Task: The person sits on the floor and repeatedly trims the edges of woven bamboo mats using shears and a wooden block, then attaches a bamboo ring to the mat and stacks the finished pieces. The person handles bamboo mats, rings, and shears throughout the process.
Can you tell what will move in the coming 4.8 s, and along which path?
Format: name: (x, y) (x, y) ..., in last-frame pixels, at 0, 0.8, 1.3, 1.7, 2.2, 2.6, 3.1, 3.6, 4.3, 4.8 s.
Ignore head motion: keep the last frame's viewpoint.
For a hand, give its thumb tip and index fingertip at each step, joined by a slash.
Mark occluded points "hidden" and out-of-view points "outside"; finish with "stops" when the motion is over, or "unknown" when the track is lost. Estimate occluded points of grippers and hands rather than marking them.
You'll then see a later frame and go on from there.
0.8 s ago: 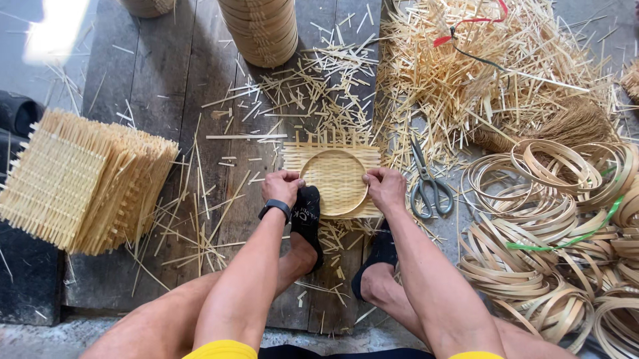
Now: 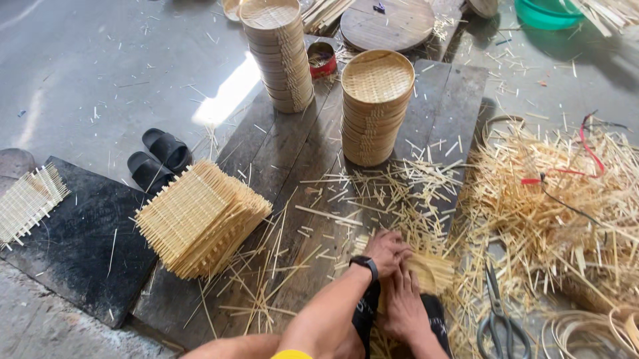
woven bamboo mat: (414, 274) (401, 282) (395, 280) (402, 284) (417, 312) (398, 280) (402, 277) (394, 286) (400, 306) (395, 304)
bamboo ring: (409, 284) (402, 282) (397, 279) (403, 281) (421, 298) (395, 279) (396, 277) (390, 281) (399, 299) (396, 299)
metal shears: (498, 317) (498, 317) (498, 317) (498, 317) (498, 317) (494, 309) (467, 334) (445, 308) (452, 313) (450, 310)
round wooden mold with block handle: hidden hidden hidden hidden hidden (393, 276) (396, 280) (392, 281) (402, 300) (400, 297)
left hand: (405, 255)/(406, 254) (404, 248)/(404, 253) (403, 248)/(398, 252) (405, 247)/(397, 252) (411, 287)/(410, 273) (380, 313)/(384, 302) (403, 301)/(402, 264) (402, 305)/(391, 259) (396, 327)/(413, 282) (406, 317)/(394, 274)
right hand: (380, 314)/(390, 264) (400, 269)/(406, 253) (410, 247)/(406, 255) (419, 249)/(417, 266) (535, 318)/(545, 324) (491, 333)/(497, 332) outside/(454, 358) (441, 332)/(462, 323) (462, 321)/(471, 322) (457, 323)/(469, 320)

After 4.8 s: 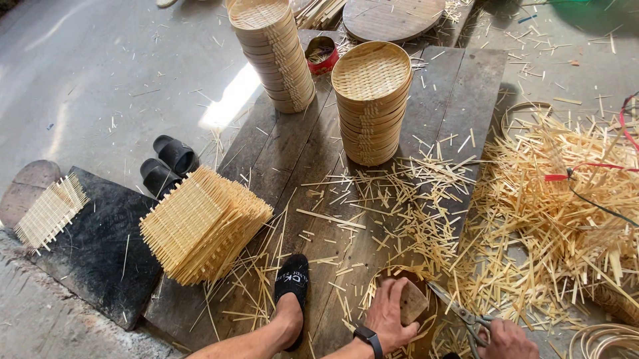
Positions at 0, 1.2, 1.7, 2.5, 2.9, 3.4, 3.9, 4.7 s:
woven bamboo mat: (401, 311) (397, 311) (397, 304) (405, 297) (404, 299) (402, 306) (396, 311) (387, 312)
bamboo ring: (403, 306) (401, 307) (398, 302) (402, 298) (401, 301) (401, 305) (396, 311) (387, 312)
metal shears: (467, 319) (459, 312) (459, 315) (449, 310) (445, 307) (443, 310) (441, 315) (501, 324)
round wooden mold with block handle: (407, 304) (405, 309) (402, 303) (401, 301) (402, 304) (402, 307) (397, 315) (387, 314)
left hand: (413, 326)/(402, 279) (397, 332)/(427, 302) (404, 332)/(416, 295) (411, 327)/(405, 278) (404, 327)/(416, 288) (398, 327)/(412, 281) (382, 330)/(417, 306) (391, 282)/(380, 273)
right hand: (480, 333)/(494, 330) (474, 328)/(487, 326) (477, 327)/(485, 326) (460, 326)/(474, 322) (458, 327)/(472, 320) (456, 330)/(470, 322) (464, 330)/(473, 323) (489, 342)/(521, 336)

